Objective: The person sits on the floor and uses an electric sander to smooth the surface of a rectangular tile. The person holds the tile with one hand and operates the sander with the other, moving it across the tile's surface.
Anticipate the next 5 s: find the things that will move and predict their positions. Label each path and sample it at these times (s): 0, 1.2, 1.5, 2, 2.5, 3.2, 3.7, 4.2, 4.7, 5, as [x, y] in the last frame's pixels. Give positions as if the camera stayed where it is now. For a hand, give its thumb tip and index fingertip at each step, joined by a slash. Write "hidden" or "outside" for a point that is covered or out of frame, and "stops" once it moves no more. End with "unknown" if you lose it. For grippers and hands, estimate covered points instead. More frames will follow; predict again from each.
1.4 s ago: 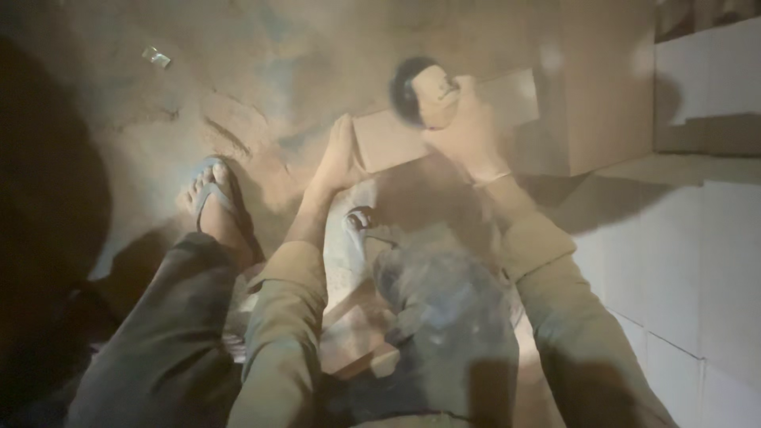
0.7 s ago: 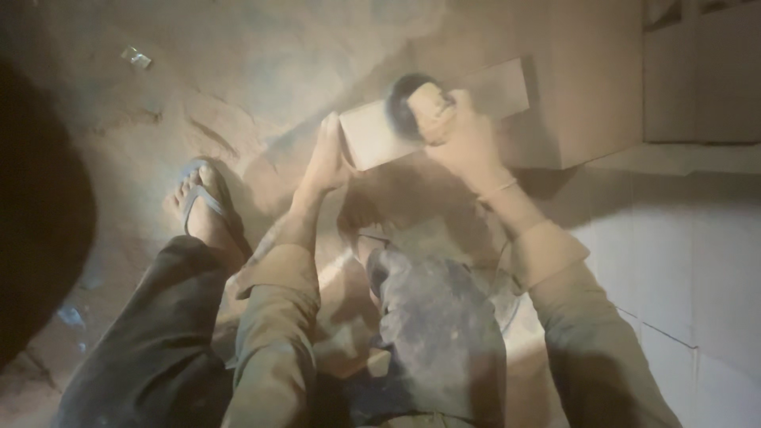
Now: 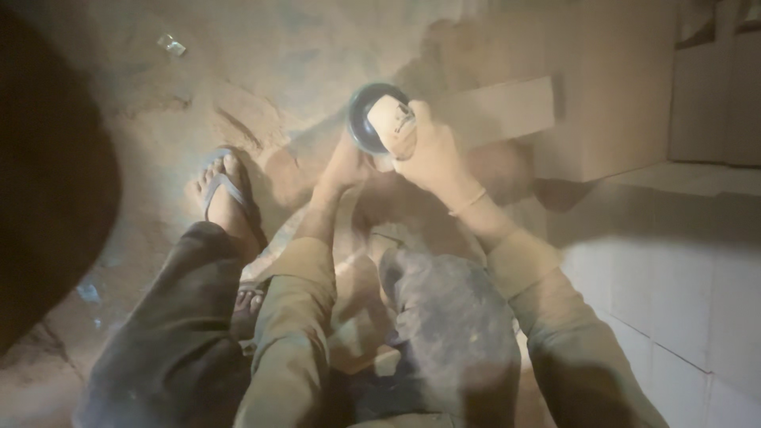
electric disc sander: [389, 124] [395, 128] [478, 106] [409, 103] [478, 89] [457, 80] [508, 68] [519, 69] [527, 73] [517, 70]
rectangular tile-like box piece: [461, 120] [460, 113] [461, 113] [432, 114] [425, 114] [420, 109] [426, 101] [428, 99] [430, 100] [429, 106]
left hand: [393, 170]/[373, 109] [390, 163]/[368, 111] [390, 165]/[362, 110] [369, 165]/[337, 106] [361, 162]/[327, 105] [358, 151]/[333, 104] [365, 147]/[340, 99] [365, 146]/[347, 104] [368, 149]/[346, 103] [361, 154]/[344, 110]
right hand: [393, 151]/[409, 103] [394, 163]/[419, 115] [472, 138]/[502, 95] [397, 141]/[430, 89] [473, 122]/[503, 81] [453, 111]/[479, 73] [495, 98]/[528, 65] [508, 100]/[542, 68] [507, 102]/[550, 71] [501, 106]/[541, 75]

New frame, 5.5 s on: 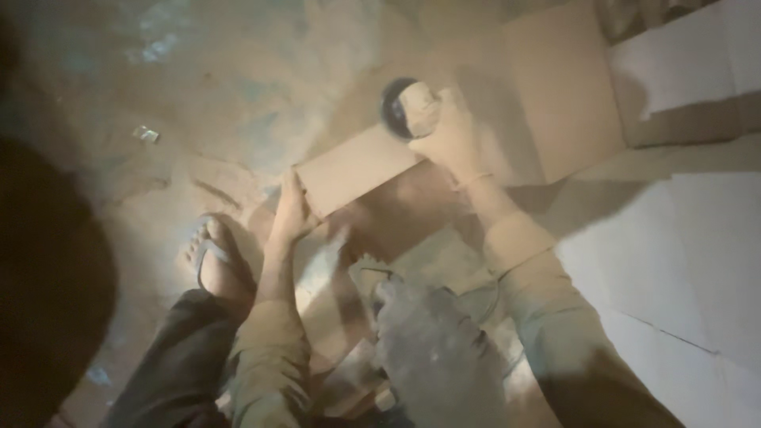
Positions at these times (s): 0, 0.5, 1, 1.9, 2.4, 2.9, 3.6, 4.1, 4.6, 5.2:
electric disc sander: [417, 108] [362, 152] [487, 136] [471, 146] [343, 205] [320, 154] [408, 174] [334, 206] [436, 119] [614, 125]
rectangular tile-like box piece: [383, 147] [386, 152] [383, 151] [388, 146] [390, 140] [391, 145] [389, 145] [389, 139] [385, 147] [395, 119]
left hand: [334, 202]/[305, 167] [337, 208]/[305, 163] [335, 205]/[304, 163] [336, 205]/[298, 156] [330, 196]/[295, 157] [335, 207]/[297, 162] [338, 209]/[295, 162] [334, 206]/[293, 158] [338, 208]/[299, 160] [420, 143]/[393, 86]
right hand: [416, 144]/[437, 97] [362, 174]/[377, 141] [474, 165]/[509, 126] [447, 171]/[490, 142] [358, 235]/[353, 184] [318, 186]/[326, 134] [406, 205]/[424, 159] [346, 238]/[349, 188] [430, 149]/[459, 110] [572, 160]/[640, 128]

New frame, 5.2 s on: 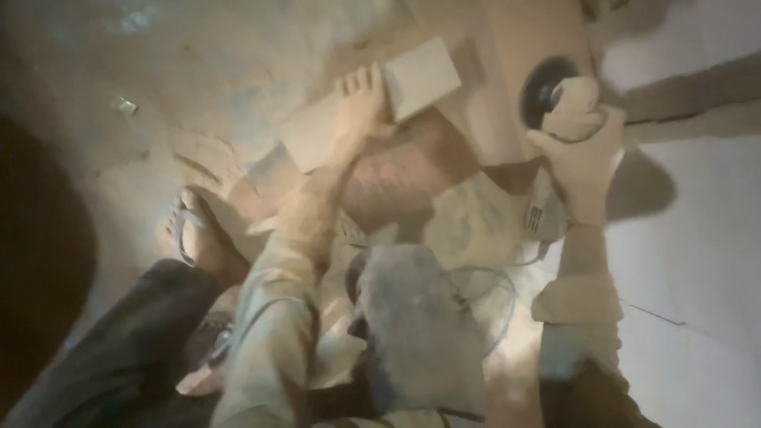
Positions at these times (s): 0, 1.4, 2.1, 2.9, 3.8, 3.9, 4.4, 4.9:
electric disc sander: [570, 109] [299, 127] [307, 116] [365, 95] [364, 85] [367, 80] [250, 158] [356, 102]
rectangular tile-like box piece: [371, 105] [320, 129] [328, 132] [325, 137] [322, 135] [318, 131] [325, 126] [325, 134]
left hand: [394, 129]/[369, 72] [299, 182]/[253, 137] [302, 188]/[251, 140] [300, 194]/[252, 147] [298, 195]/[252, 148] [298, 194]/[248, 144] [301, 193]/[274, 149] [298, 193]/[250, 145]
right hand: [533, 142]/[592, 113] [313, 158]/[313, 103] [316, 147]/[321, 90] [366, 132]/[385, 76] [354, 131]/[383, 79] [355, 120]/[388, 66] [259, 194]/[263, 136] [355, 139]/[376, 83]

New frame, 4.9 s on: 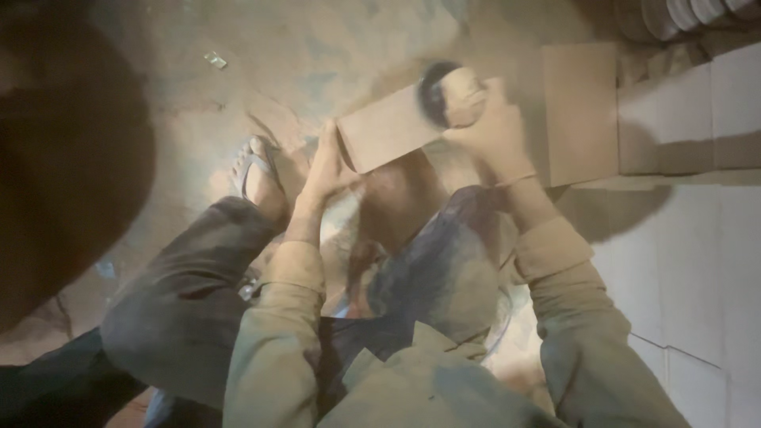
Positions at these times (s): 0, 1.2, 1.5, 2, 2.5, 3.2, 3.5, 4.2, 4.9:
electric disc sander: [458, 96] [467, 134] [436, 138] [355, 144] [390, 111] [514, 102] [597, 82] [596, 95] [368, 135]
rectangular tile-like box piece: [407, 121] [391, 121] [393, 120] [402, 117] [399, 112] [394, 110] [404, 86] [404, 119] [411, 129]
left hand: [367, 171]/[335, 116] [368, 169]/[338, 118] [365, 172]/[337, 119] [367, 171]/[341, 118] [359, 167]/[330, 112] [360, 168]/[327, 104] [410, 116]/[372, 69] [355, 165]/[330, 123] [350, 173]/[332, 130]
right hand: [447, 131]/[481, 83] [457, 164]/[490, 118] [429, 171]/[453, 122] [362, 177]/[373, 126] [388, 153]/[414, 94] [490, 133]/[536, 96] [558, 111]/[620, 76] [557, 126]/[617, 89] [372, 158]/[389, 122]

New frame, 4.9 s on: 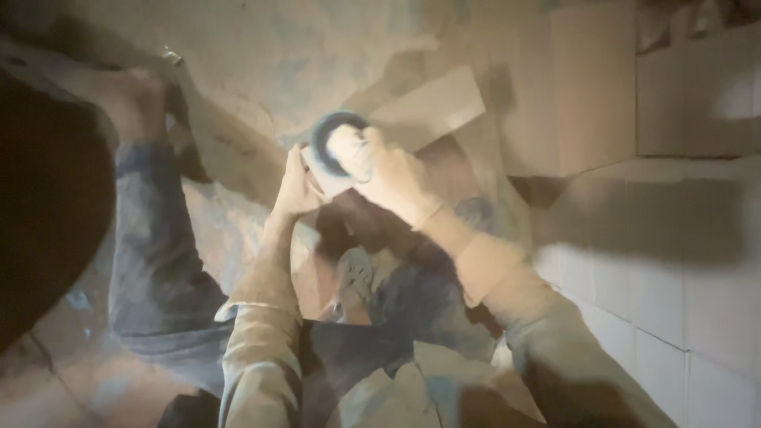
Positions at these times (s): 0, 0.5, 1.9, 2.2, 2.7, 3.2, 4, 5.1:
electric disc sander: [348, 150] [454, 84] [461, 86] [496, 107] [396, 149] [500, 129] [486, 136] [496, 123]
right hand: [355, 174]/[370, 133] [441, 119]/[473, 80] [455, 123]/[494, 79] [481, 131]/[516, 100] [399, 179]/[419, 138] [480, 157]/[520, 128] [471, 162]/[508, 125] [477, 150]/[516, 121]

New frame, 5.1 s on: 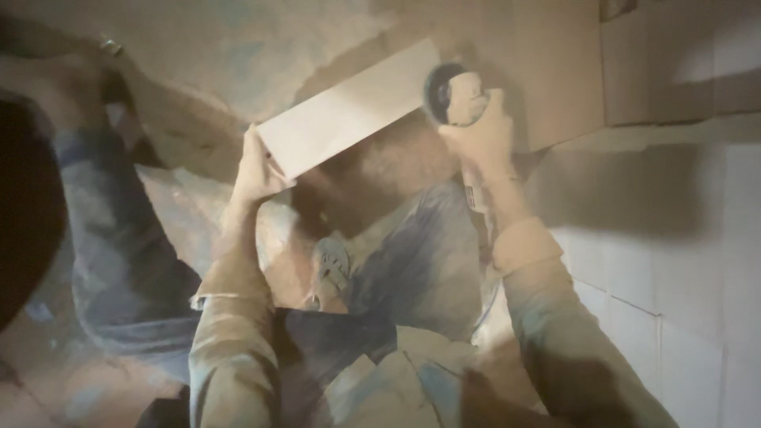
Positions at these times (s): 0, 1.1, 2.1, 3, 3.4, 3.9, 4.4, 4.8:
electric disc sander: [463, 99] [356, 156] [353, 180] [397, 147] [493, 88] [410, 126] [610, 85] [612, 118]
rectangular tile-like box piece: [353, 109] [375, 109] [370, 107] [362, 108] [359, 101] [360, 89] [362, 89] [321, 84]
left hand: [298, 162]/[269, 122] [312, 174]/[273, 118] [307, 169]/[271, 115] [308, 171]/[271, 121] [302, 162]/[261, 112] [318, 169]/[259, 98] [407, 81]/[394, 31] [305, 167]/[248, 110]
right hand: [444, 129]/[482, 96] [352, 194]/[375, 141] [357, 212]/[367, 163] [391, 178]/[417, 131] [463, 116]/[510, 89] [399, 161]/[434, 114] [566, 114]/[636, 81] [563, 146]/[631, 118]

